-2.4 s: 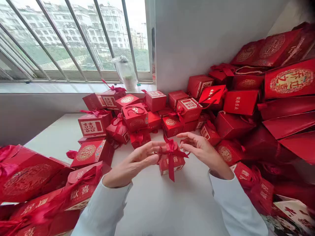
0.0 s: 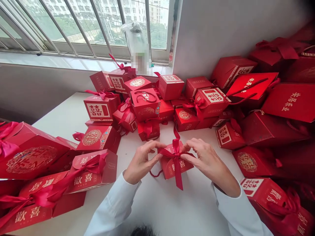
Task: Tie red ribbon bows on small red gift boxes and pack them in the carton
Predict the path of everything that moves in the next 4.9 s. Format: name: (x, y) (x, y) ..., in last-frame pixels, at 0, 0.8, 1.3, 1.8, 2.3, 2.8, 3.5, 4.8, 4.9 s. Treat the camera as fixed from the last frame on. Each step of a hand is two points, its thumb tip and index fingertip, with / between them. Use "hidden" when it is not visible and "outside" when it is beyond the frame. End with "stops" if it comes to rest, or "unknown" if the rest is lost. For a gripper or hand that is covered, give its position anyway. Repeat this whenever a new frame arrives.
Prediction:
left hand: (163, 153)/(168, 148) (160, 149)/(166, 144) (160, 147)/(166, 143) (159, 146)/(165, 142) (160, 146)/(165, 142) (159, 146)/(166, 142) (159, 147)/(164, 144) (163, 151)/(167, 144) (164, 154)/(167, 143)
right hand: (182, 153)/(183, 156) (179, 154)/(187, 161) (183, 153)/(191, 159) (185, 155)/(190, 160) (186, 156)/(191, 161) (186, 156)/(191, 161) (188, 154)/(189, 153) (179, 140)/(178, 142) (179, 139)/(178, 142)

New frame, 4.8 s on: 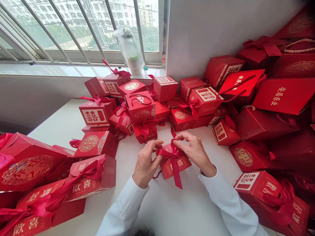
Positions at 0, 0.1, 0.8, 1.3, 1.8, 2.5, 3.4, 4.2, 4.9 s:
small red gift box with ribbon bow and cord handles: (175, 161) (175, 161) (175, 162) (175, 162) (175, 162) (175, 161) (175, 161) (173, 162) (161, 179)
left hand: (160, 152)/(164, 145) (161, 156)/(163, 144) (176, 147)/(175, 147) (175, 143)/(176, 151) (177, 140)/(176, 151) (178, 142)/(178, 146) (179, 156)/(178, 147) (154, 161)/(155, 154) (116, 190)/(132, 165)
right hand: (176, 140)/(175, 143) (176, 140)/(175, 142) (176, 139)/(174, 143) (178, 173)/(186, 183) (171, 178)/(177, 193) (171, 177)/(173, 193) (173, 182)/(177, 197) (187, 149)/(182, 147) (199, 149)/(192, 132)

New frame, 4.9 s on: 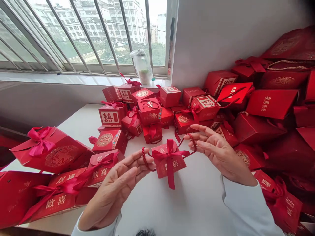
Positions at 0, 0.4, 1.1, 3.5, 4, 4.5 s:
small red gift box with ribbon bow and cord handles: (169, 161) (163, 168) (162, 171) outside hidden hidden
left hand: (138, 163)/(146, 150) (135, 164)/(141, 151) (168, 173)/(169, 159) unknown
right hand: (198, 140)/(193, 128) (194, 152)/(191, 142) (177, 170)/(164, 142) unknown

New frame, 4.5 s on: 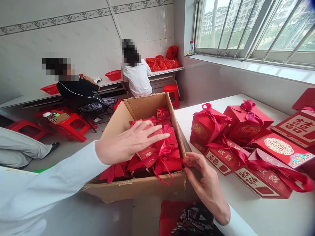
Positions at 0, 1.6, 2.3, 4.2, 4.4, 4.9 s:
small red gift box with ribbon bow and cord handles: (147, 148) (123, 141) (123, 142) (147, 136) (147, 136) hidden
left hand: (131, 146)/(168, 138) (114, 129)/(118, 130) (141, 121)/(139, 127) (157, 118)/(151, 131) (165, 112)/(158, 125) unknown
right hand: (189, 168)/(186, 156) (206, 187)/(200, 190) (206, 188)/(199, 191) (205, 188)/(197, 188) (203, 186)/(196, 185) (221, 191)/(210, 187)

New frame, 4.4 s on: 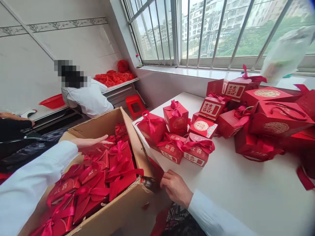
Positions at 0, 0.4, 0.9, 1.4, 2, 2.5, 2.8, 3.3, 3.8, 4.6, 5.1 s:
small red gift box with ribbon bow and gold characters: hidden hidden hidden hidden outside (289, 191) (308, 197) outside outside outside outside
right hand: (167, 187)/(161, 189) (177, 184)/(169, 185) unknown

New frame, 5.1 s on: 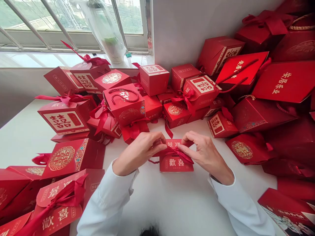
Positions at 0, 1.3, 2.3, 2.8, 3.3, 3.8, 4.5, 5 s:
left hand: (168, 145)/(165, 148) (167, 138)/(165, 142) (167, 144)/(165, 145) (166, 160)/(162, 152) (172, 172)/(170, 153) (169, 143)/(161, 153) (164, 150)/(165, 156) (158, 141)/(166, 143)
right hand: (180, 144)/(184, 149) (194, 136)/(188, 130) (183, 151)/(187, 155) (184, 149)/(187, 154) (185, 146)/(186, 148) (188, 144)/(184, 140) (190, 144)/(185, 141) (194, 150)/(188, 145)

